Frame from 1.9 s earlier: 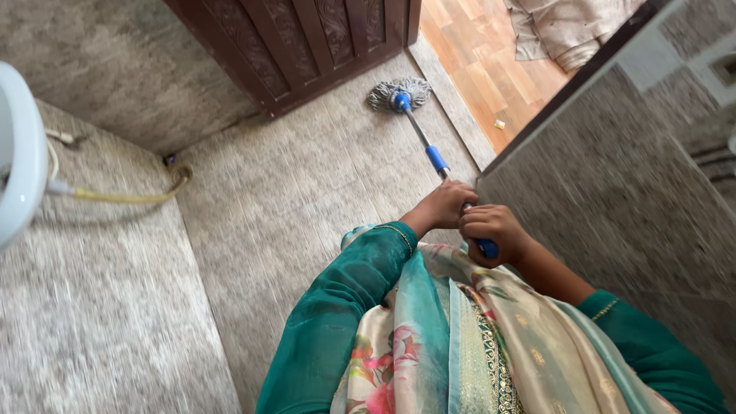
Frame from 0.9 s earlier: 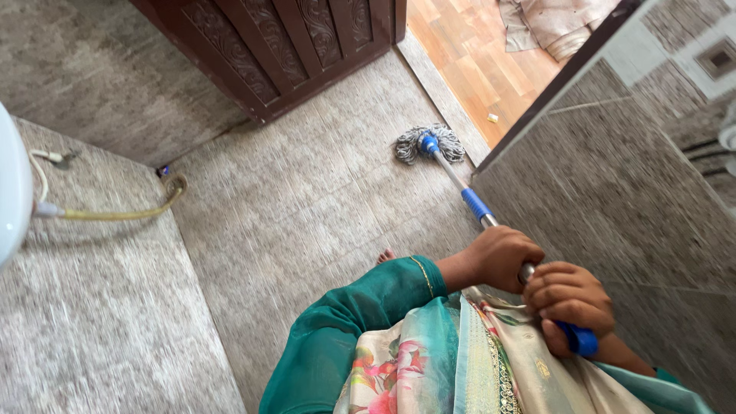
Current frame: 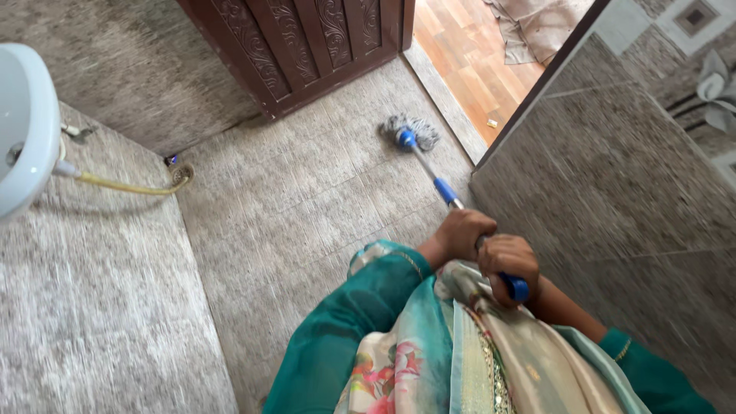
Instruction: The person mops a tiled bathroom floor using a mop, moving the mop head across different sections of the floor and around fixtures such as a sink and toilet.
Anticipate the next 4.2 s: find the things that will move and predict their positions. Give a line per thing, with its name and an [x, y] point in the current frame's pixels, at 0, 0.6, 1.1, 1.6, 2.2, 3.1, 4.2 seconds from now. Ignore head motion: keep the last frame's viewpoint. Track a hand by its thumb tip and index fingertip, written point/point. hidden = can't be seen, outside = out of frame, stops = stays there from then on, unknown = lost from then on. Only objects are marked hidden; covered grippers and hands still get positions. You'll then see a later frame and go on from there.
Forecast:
blue-handled string mop: [444, 190] [411, 250] [347, 159] [349, 187] [346, 283] [271, 190] [318, 364]
left hand: [491, 247]/[484, 237] [488, 304]/[476, 292] [400, 209]/[390, 202] [397, 227]/[393, 224] [418, 294]/[405, 293] [320, 224]/[316, 222] [400, 365]/[388, 363]
right hand: [489, 268]/[496, 273] [506, 345]/[508, 347] [393, 219]/[389, 221] [401, 258]/[391, 251] [430, 349]/[429, 360] [326, 262]/[313, 253] outside

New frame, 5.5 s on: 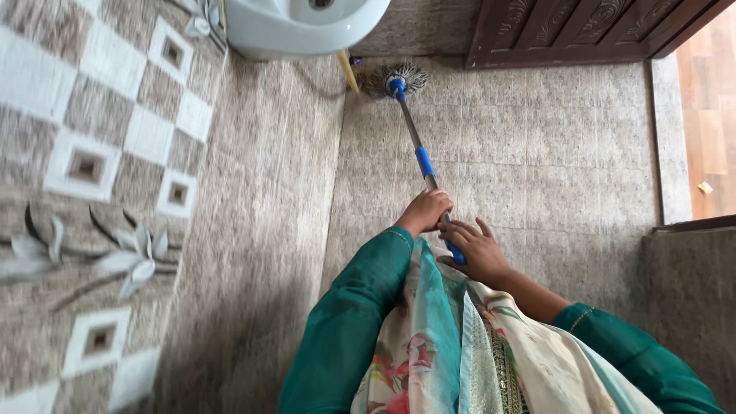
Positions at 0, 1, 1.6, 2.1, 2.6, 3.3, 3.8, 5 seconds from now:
blue-handled string mop: [423, 161] [433, 224] [406, 180] [494, 283] [508, 262] [467, 106] [506, 165] [545, 151]
left hand: [445, 215]/[445, 210] [484, 274]/[477, 267] [449, 222]/[452, 215] [547, 339]/[546, 327] [556, 335]/[554, 324] [497, 166]/[498, 156] [532, 217]/[525, 213] [541, 213]/[544, 211]
right hand: [442, 262]/[444, 238] [504, 317]/[506, 316] [456, 254]/[456, 255] [582, 409]/[579, 409] [598, 399]/[591, 395] [504, 176]/[500, 177] [555, 236]/[548, 242] [543, 234]/[539, 233]

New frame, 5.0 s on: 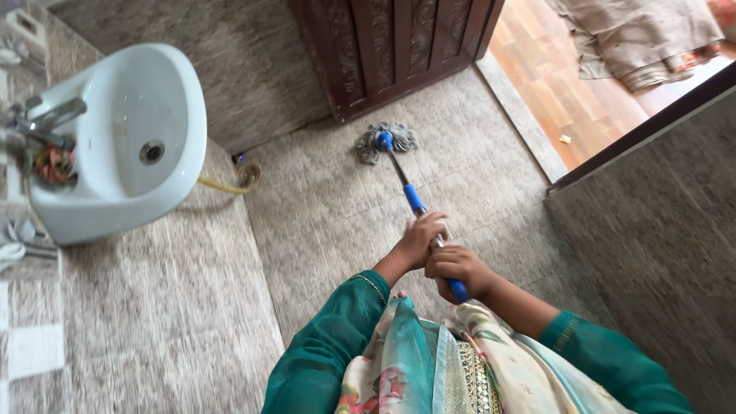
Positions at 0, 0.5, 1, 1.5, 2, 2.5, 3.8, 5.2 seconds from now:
blue-handled string mop: [413, 198] [439, 210] [551, 325] [535, 226] [520, 162] [613, 254] [597, 193] [547, 203]
left hand: [443, 243]/[444, 240] [459, 253]/[465, 245] [580, 375]/[586, 365] [553, 293]/[553, 288] [532, 222]/[523, 212] [614, 302]/[615, 289] [608, 251]/[588, 242] [576, 255]/[556, 248]
right hand: [441, 273]/[436, 276] [469, 295]/[467, 296] outside [571, 330]/[572, 332] [535, 250]/[532, 246] [668, 356]/[669, 360] [624, 281]/[633, 277] [605, 306]/[602, 304]

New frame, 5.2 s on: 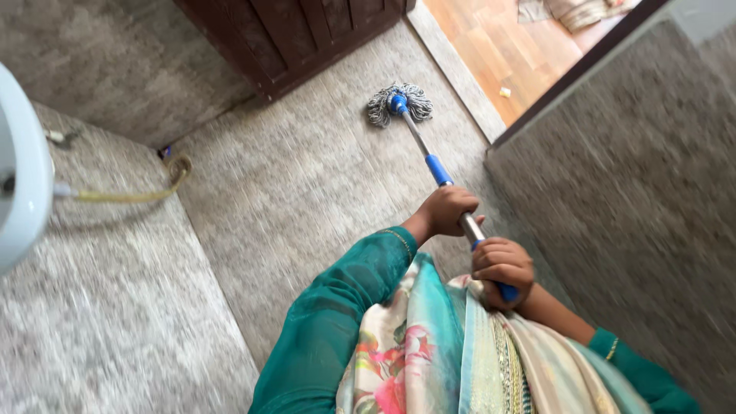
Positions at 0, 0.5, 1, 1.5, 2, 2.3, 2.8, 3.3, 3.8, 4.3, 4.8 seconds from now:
blue-handled string mop: [438, 170] [409, 87] [440, 126] [541, 235] [505, 172] [457, 117] [464, 159] [490, 277] [459, 172] [441, 101] [500, 196]
left hand: [481, 218]/[463, 213] [431, 138]/[433, 130] [465, 173]/[466, 159] [580, 285]/[575, 269] [545, 223]/[532, 221] [484, 166]/[475, 164] [492, 199]/[487, 191] [539, 304]/[525, 300] [496, 211]/[483, 212] [462, 145]/[465, 139] [536, 229]/[519, 218]
right hand: [483, 274]/[480, 273] [434, 170]/[427, 161] [477, 213]/[471, 206] [655, 357]/[640, 346] [569, 290]/[567, 286] [479, 208]/[489, 202] [510, 238]/[514, 241] outside [508, 272]/[517, 276] [484, 181]/[479, 178] [569, 283]/[569, 289]

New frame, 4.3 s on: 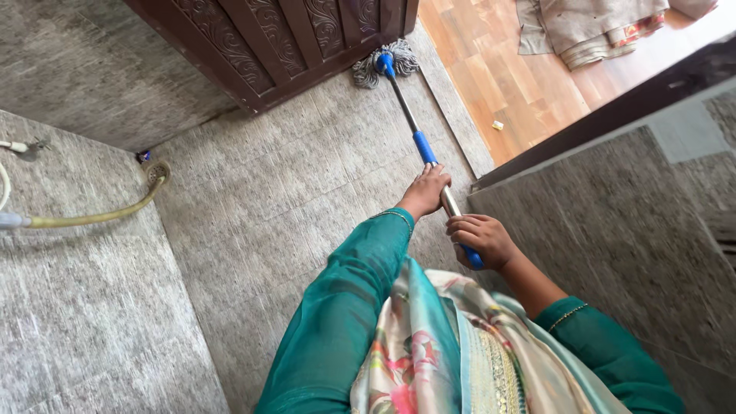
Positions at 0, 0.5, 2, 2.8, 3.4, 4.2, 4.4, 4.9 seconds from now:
blue-handled string mop: [424, 147] [471, 271] [424, 262] [367, 306] [308, 210] outside outside [285, 323]
left hand: [443, 188]/[447, 182] [506, 299]/[490, 284] [469, 283]/[452, 278] [417, 317]/[407, 316] [373, 349]/[394, 326] outside outside/[472, 409] outside/[318, 394]
right hand: [459, 243]/[454, 240] [530, 384]/[530, 392] [482, 385]/[482, 380] outside [352, 290]/[345, 290] outside outside [341, 404]/[343, 413]

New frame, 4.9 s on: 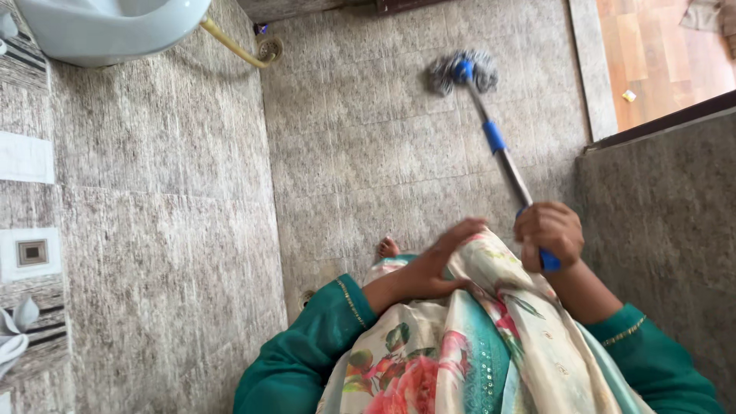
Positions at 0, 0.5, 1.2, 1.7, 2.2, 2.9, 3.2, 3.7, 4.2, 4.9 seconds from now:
blue-handled string mop: [493, 136] [499, 130] [513, 296] [481, 142] [485, 167] [478, 335] [454, 255] [412, 109] [425, 151] [447, 263]
left hand: [470, 286]/[477, 230] [437, 292]/[436, 287] [455, 364]/[465, 347] [467, 228]/[488, 181] [497, 248]/[499, 231] [534, 398]/[535, 375] [505, 316]/[498, 306] [438, 179]/[433, 169] [452, 206]/[450, 199] [498, 294]/[492, 287]
right hand: [527, 229]/[531, 236] [507, 207]/[507, 206] [553, 402]/[560, 412] [489, 228]/[486, 232] [483, 269]/[485, 259] outside [513, 401]/[521, 397] [432, 208]/[427, 194] [458, 243]/[444, 227] [513, 378]/[525, 376]

